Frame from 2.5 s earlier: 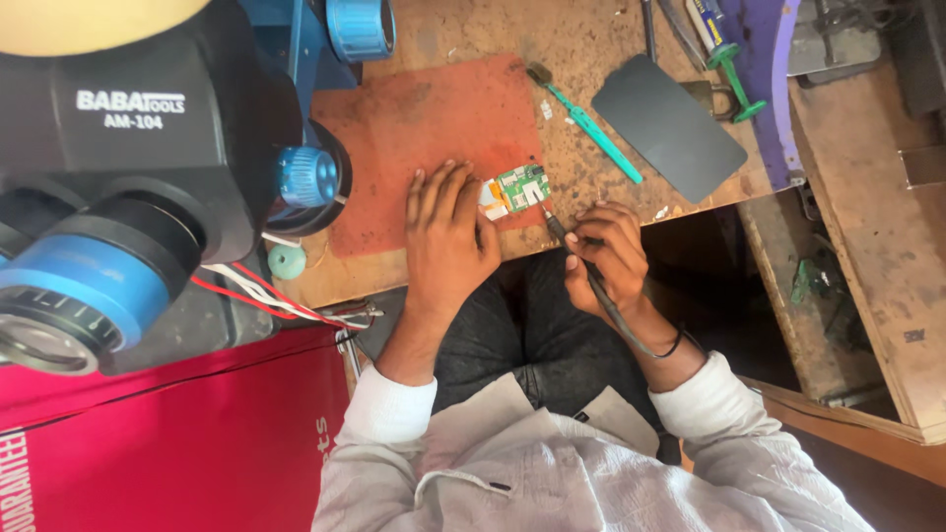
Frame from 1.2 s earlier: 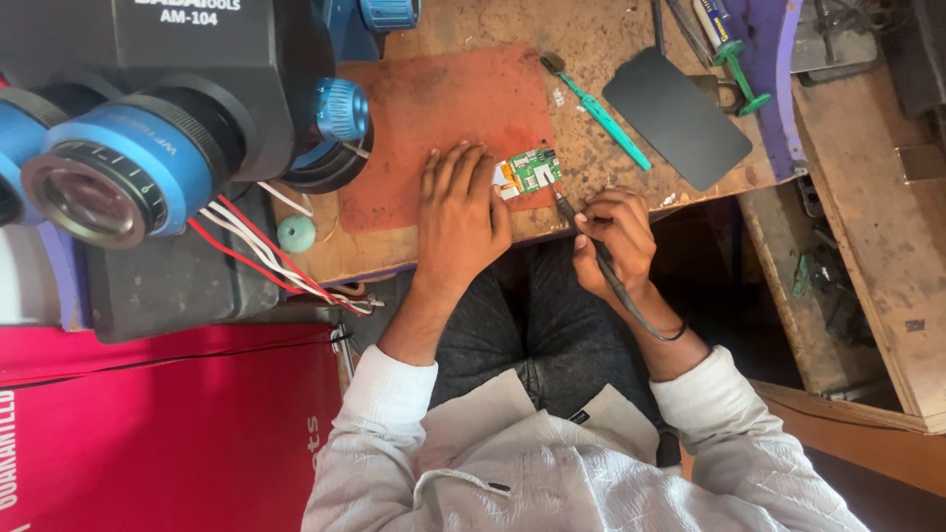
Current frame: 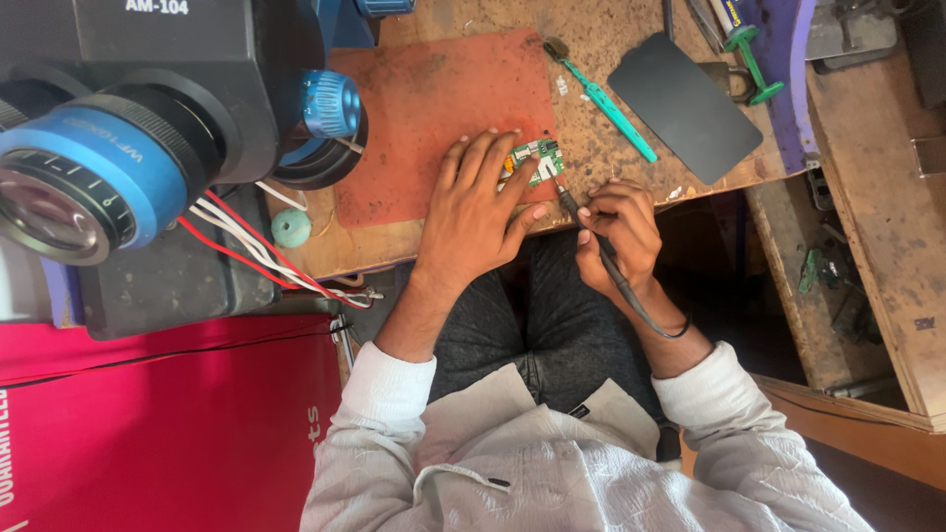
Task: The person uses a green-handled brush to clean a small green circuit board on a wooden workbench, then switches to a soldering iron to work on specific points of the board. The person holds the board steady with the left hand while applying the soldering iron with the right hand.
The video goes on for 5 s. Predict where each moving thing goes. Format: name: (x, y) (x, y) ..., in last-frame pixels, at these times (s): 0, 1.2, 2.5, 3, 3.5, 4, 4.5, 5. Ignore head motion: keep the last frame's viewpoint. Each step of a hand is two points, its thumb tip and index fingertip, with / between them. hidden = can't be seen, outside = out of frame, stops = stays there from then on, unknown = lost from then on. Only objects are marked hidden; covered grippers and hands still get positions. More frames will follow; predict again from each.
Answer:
black soldering iron: (591, 233) (590, 234) (614, 233) (620, 232) stops
left hand: (544, 207)/(531, 156) (545, 209)/(531, 162) (546, 216)/(543, 154) stops
right hand: (578, 226)/(585, 220) (577, 227)/(583, 222) (601, 212)/(603, 200) (613, 213)/(610, 200) stops

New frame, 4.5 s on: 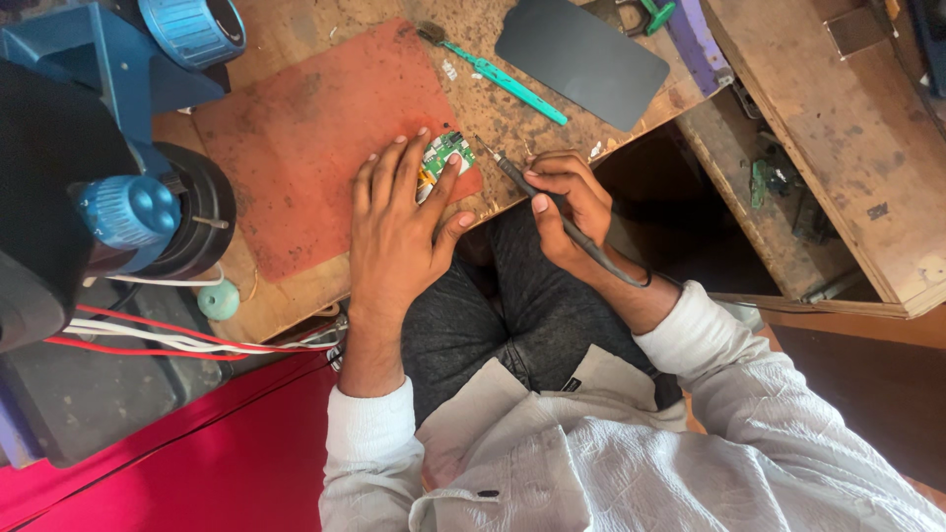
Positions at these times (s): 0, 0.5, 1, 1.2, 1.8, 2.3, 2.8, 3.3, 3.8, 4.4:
black soldering iron: (548, 204) (543, 208) (531, 223) (529, 224) (526, 226) (524, 228) (524, 227) (527, 227) (534, 230) (527, 237)
left hand: (474, 211)/(454, 158) (468, 211)/(447, 156) (451, 208)/(415, 156) stops
right hand: (535, 194)/(532, 180) (530, 195)/(527, 180) (508, 210)/(506, 197) (506, 212)/(503, 198) (504, 216)/(501, 200) (504, 216)/(501, 201) (502, 215)/(500, 201) (505, 215)/(501, 200) (506, 215)/(498, 196) (500, 233)/(481, 209)

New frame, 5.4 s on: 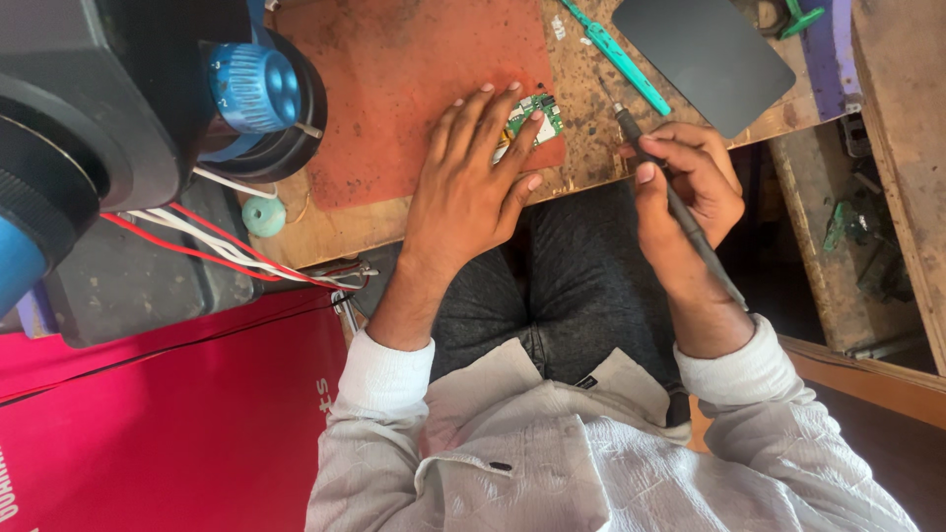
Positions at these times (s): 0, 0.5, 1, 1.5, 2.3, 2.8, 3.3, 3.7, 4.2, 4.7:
black soldering iron: (668, 188) (684, 185) (685, 185) (684, 185) (681, 183) (677, 183) (662, 195) (645, 196) stops
right hand: (645, 162)/(643, 144) (665, 157)/(662, 146) (666, 155)/(666, 139) (665, 155)/(665, 139) (663, 156)/(662, 140) (656, 156)/(655, 141) (631, 167)/(632, 155) (617, 176)/(616, 164) stops

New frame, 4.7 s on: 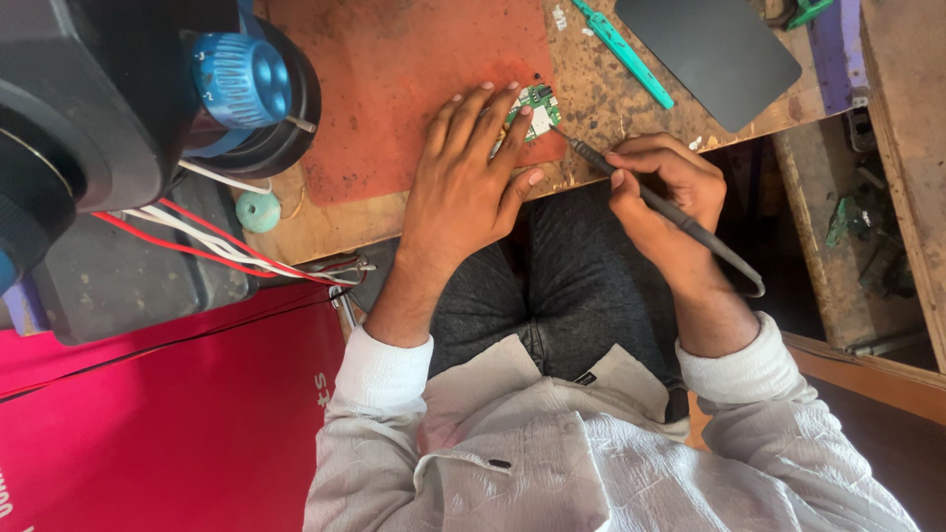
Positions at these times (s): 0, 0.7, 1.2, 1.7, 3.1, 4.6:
black soldering iron: (643, 194) (640, 195) (685, 176) (713, 175) (639, 193) (699, 165)
small green circuit board: (534, 112) (532, 114) (534, 114) (535, 113) (477, 93) (477, 95)
left hand: (540, 170)/(524, 113) (540, 171)/(523, 113) (549, 177)/(552, 112) (554, 183)/(554, 112) (459, 129)/(440, 92) (460, 132)/(444, 99)
right hand: (616, 172)/(612, 158) (613, 173)/(610, 161) (671, 147)/(669, 139) (702, 139)/(698, 132) (610, 170)/(608, 152) (694, 150)/(683, 150)

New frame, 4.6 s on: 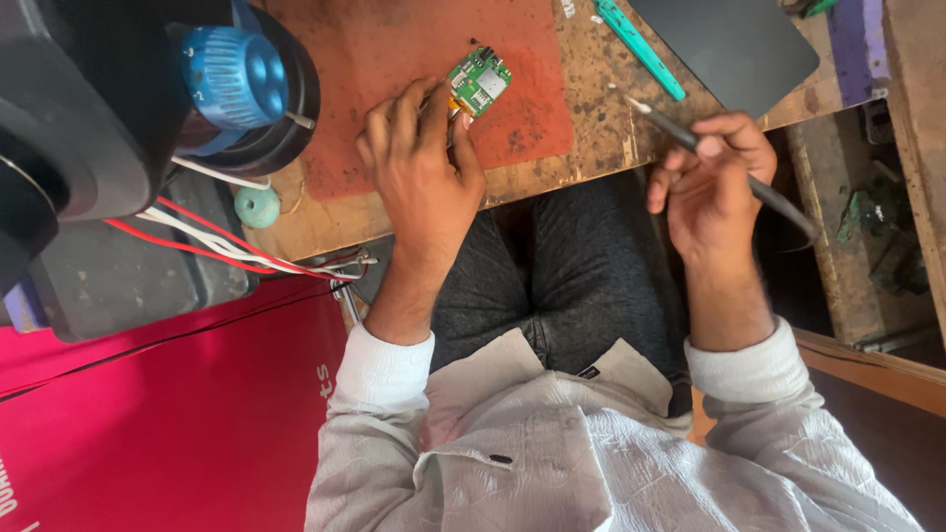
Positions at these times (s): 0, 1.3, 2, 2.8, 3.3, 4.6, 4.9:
black soldering iron: (709, 155) (635, 209) (634, 245) (655, 211) (628, 191) stops
small green circuit board: (480, 80) (490, 82) (489, 82) (519, 100) stops
left hand: (462, 118)/(446, 84) (478, 125)/(461, 87) (478, 124)/(460, 89) (497, 136)/(489, 98) (501, 141)/(495, 106) stops
right hand: (704, 139)/(693, 139) (612, 185)/(609, 168) (611, 225)/(611, 202) (635, 184)/(632, 171) (601, 167)/(597, 152) (591, 168)/(586, 151) (591, 170)/(587, 151)

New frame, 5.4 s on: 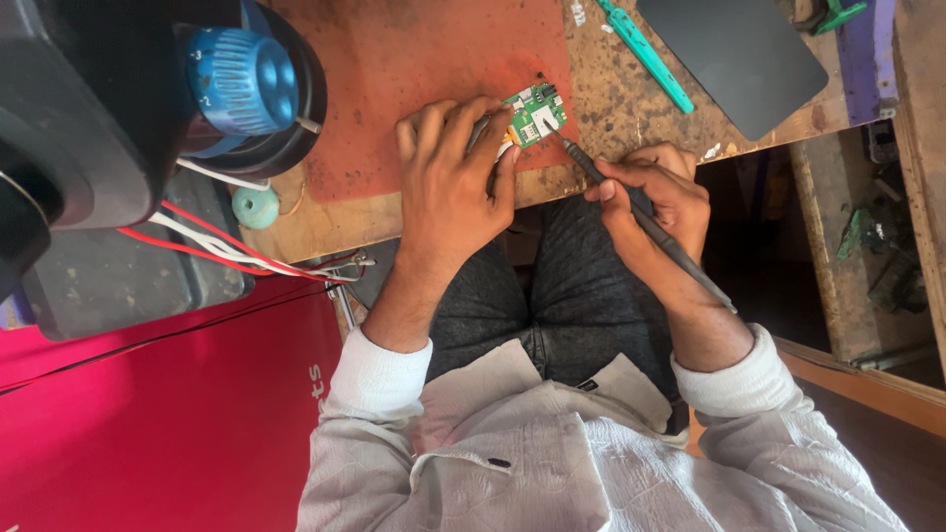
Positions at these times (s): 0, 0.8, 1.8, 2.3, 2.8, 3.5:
black soldering iron: (628, 207) (631, 208) (709, 178) (723, 178) (720, 179) (701, 182)
left hand: (511, 150)/(506, 114) (511, 149)/(506, 115) (552, 178)/(547, 117) stops
right hand: (602, 183)/(597, 163) (600, 185)/(597, 166) (707, 154)/(699, 136) (721, 150)/(714, 132) (717, 153)/(708, 137) (695, 154)/(689, 138)

